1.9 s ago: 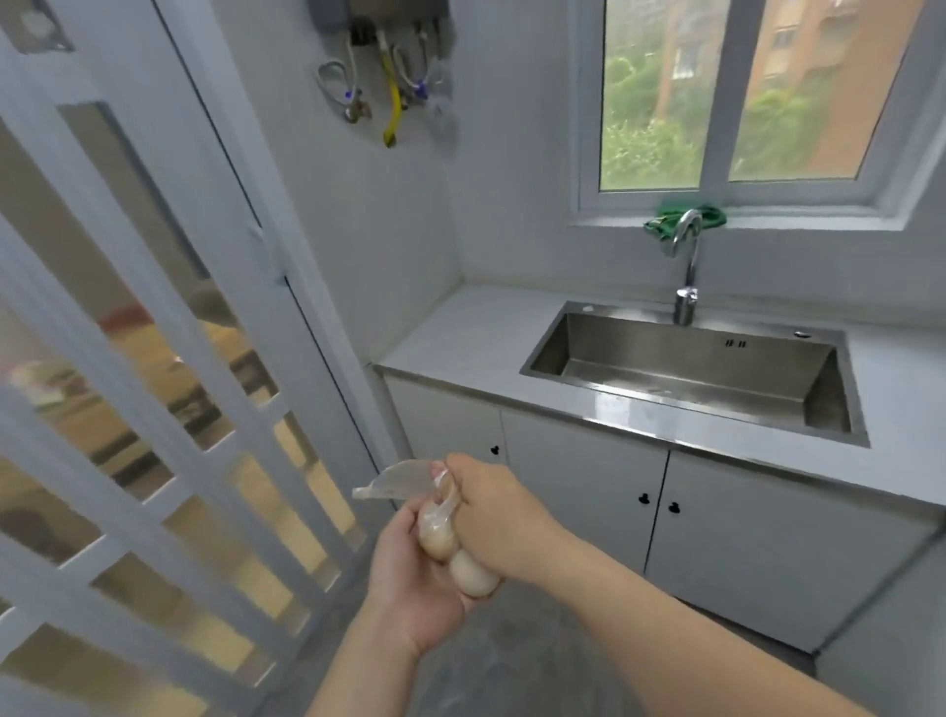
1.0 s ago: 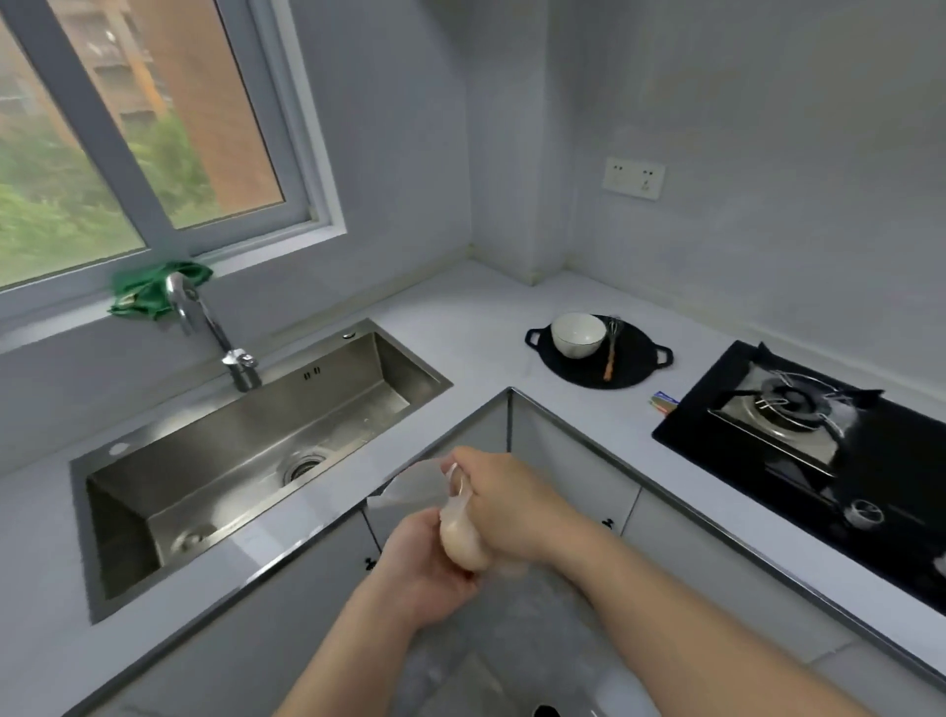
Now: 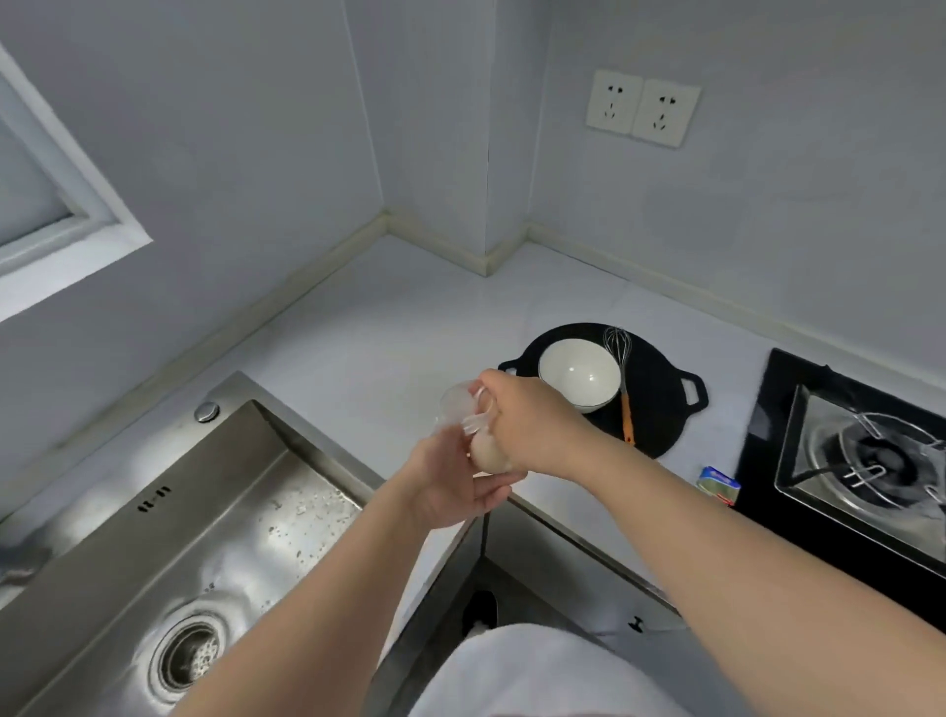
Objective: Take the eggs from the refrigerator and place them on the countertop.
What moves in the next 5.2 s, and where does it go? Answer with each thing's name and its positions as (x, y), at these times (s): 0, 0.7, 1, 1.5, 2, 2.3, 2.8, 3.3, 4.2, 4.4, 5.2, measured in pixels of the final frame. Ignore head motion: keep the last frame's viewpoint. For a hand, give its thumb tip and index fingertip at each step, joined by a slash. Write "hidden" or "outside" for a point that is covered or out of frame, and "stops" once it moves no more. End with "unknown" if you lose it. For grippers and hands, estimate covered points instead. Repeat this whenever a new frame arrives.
clear plastic bag of eggs: (486, 444) (458, 359) (472, 353) (594, 330) (733, 400) (724, 419) (709, 431) (705, 430) (689, 382) stops
black two-handled griddle pan: (606, 390) (606, 390) (606, 390) (606, 390) (606, 390) (606, 390) (606, 390) (606, 390) (598, 390) (597, 391) (537, 354)
white bowl: (579, 374) (579, 374) (579, 374) (579, 374) (579, 374) (579, 374) (579, 374) (579, 374) (579, 374) (579, 374) (513, 337)
wire whisk with orange handle: (624, 386) (624, 386) (624, 386) (624, 386) (624, 386) (624, 386) (624, 386) (624, 386) (624, 386) (624, 386) (558, 346)
left hand: (473, 426)/(499, 436) (441, 373)/(467, 374) (452, 357)/(472, 367) (557, 307)/(566, 311) (640, 335)/(644, 339) (673, 367)/(681, 370) (665, 391)/(681, 392) (666, 371)/(680, 371) (542, 352)/(537, 362) (519, 356)/(512, 370) (464, 328)/(454, 336)
right hand: (487, 424)/(470, 401) (481, 330)/(470, 329) (494, 322)/(475, 317) (625, 295)/(615, 298) (764, 373)/(753, 367) (747, 396)/(744, 403) (731, 418)/(730, 418) (728, 458)/(724, 446) (674, 376)/(695, 370) (675, 374)/(700, 367) (624, 342)/(629, 331)

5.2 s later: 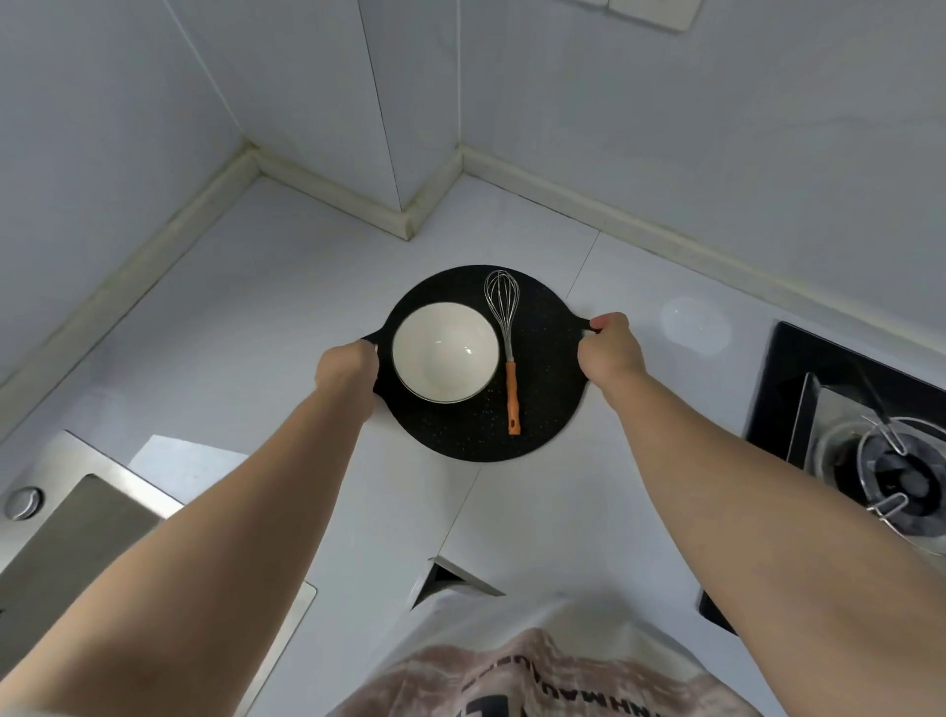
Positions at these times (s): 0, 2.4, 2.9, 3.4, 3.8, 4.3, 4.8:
small blue and green butter packet: hidden (708, 538) (660, 463) (662, 439) stops
small blue and green butter packet: hidden (708, 551) (657, 475) (663, 459) (650, 478) (653, 468) (653, 468)
left hand: (374, 347)/(365, 350) (699, 540)/(701, 546) (642, 458)/(652, 464) (644, 437)/(642, 441) (618, 476)/(625, 488) (553, 393)/(568, 325) (475, 409)/(479, 299)
right hand: (596, 346)/(603, 324) (725, 510)/(712, 507) (698, 470)/(682, 463) (687, 461)/(683, 458) (684, 491)/(674, 485) (602, 421)/(605, 417) (515, 411)/(530, 399)

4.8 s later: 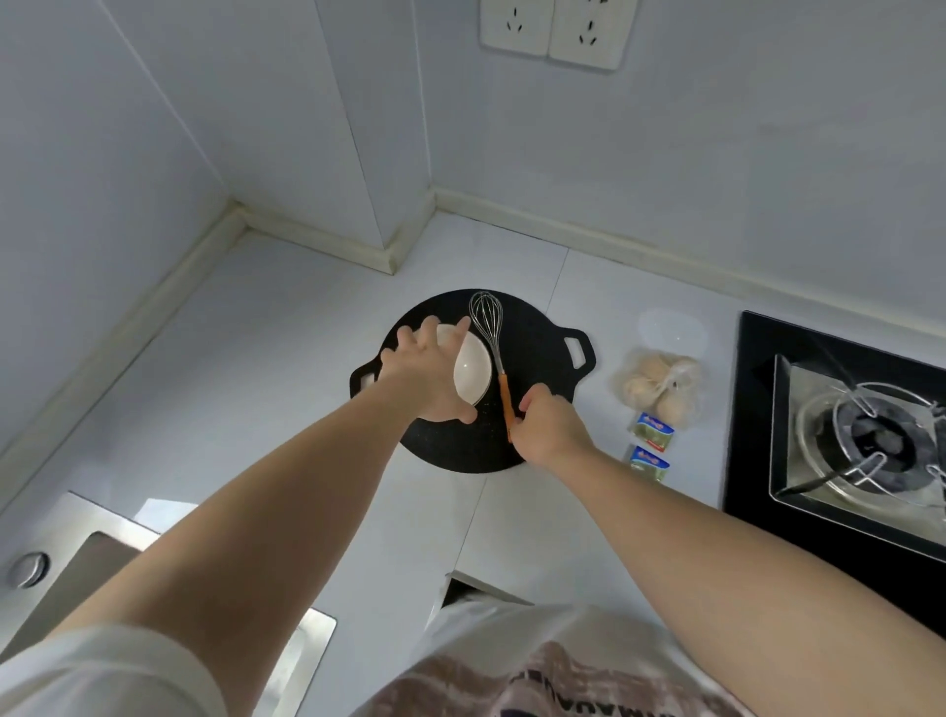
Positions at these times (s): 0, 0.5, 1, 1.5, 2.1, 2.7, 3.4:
white bowl: (454, 367) (327, 382) (313, 431) (304, 447) (292, 449) stops
wire whisk with orange handle: (500, 365) (497, 366) (497, 366) (497, 361) (342, 409) (333, 444) (322, 485)
left hand: (474, 420)/(466, 317) (373, 416)/(310, 329) (357, 470)/(294, 383) (299, 430)/(226, 400) (225, 479)/(208, 471) (222, 492)/(206, 481) (237, 478)/(220, 464)
right hand: (512, 418)/(525, 405) (491, 422)/(514, 400) (497, 431)/(517, 408) (500, 422)/(509, 424) (399, 449)/(398, 450) (385, 478)/(389, 486) (365, 491)/(363, 542)

